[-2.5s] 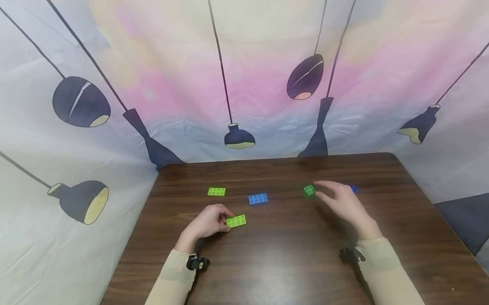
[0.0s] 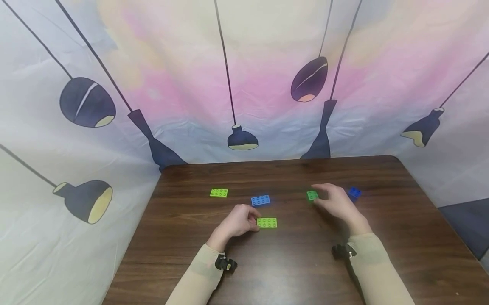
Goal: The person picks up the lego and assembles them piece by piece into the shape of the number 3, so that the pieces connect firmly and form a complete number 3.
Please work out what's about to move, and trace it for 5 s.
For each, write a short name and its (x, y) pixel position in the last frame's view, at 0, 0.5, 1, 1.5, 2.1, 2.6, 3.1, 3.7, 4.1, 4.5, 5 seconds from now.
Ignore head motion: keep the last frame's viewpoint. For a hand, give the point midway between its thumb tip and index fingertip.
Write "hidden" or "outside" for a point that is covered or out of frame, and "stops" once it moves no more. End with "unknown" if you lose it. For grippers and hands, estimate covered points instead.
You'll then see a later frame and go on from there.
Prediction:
green square lego brick: (312, 196) (312, 197) (312, 197) (312, 198) (312, 198) (311, 199) (306, 203) (296, 207) (291, 209) (286, 213) (281, 216)
right hand: (308, 193) (307, 198) (308, 199) (307, 199) (308, 200) (307, 201) (302, 205) (292, 210) (287, 212) (282, 216) (275, 219)

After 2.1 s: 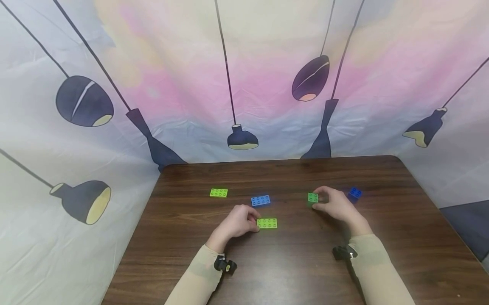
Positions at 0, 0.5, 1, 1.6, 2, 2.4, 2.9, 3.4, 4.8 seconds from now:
green square lego brick: (313, 198) (311, 199) (307, 203) (297, 207) (292, 210) (287, 213) (281, 217) (276, 219) (273, 220)
right hand: (308, 200) (307, 201) (302, 206) (292, 211) (287, 213) (282, 216) (276, 219) (270, 222) (267, 222)

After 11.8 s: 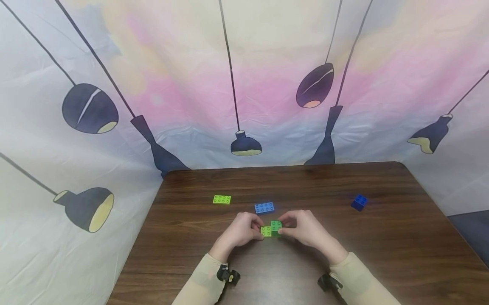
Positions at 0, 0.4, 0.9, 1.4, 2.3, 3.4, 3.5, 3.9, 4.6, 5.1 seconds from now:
right hand: (273, 228) (273, 228) (273, 228) (274, 225) (265, 209) stops

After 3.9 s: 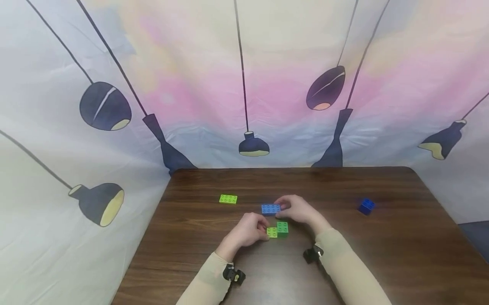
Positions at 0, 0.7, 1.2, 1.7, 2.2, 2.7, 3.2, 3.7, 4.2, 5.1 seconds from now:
light blue rectangular lego brick: (270, 209) (271, 209) (271, 210) (271, 209) (271, 208) (272, 207) (275, 206) (275, 206) (278, 207) (279, 218)
right hand: (270, 210) (270, 211) (270, 211) (270, 210) (270, 210) (271, 208) (273, 208) (273, 207) (277, 209) (277, 220)

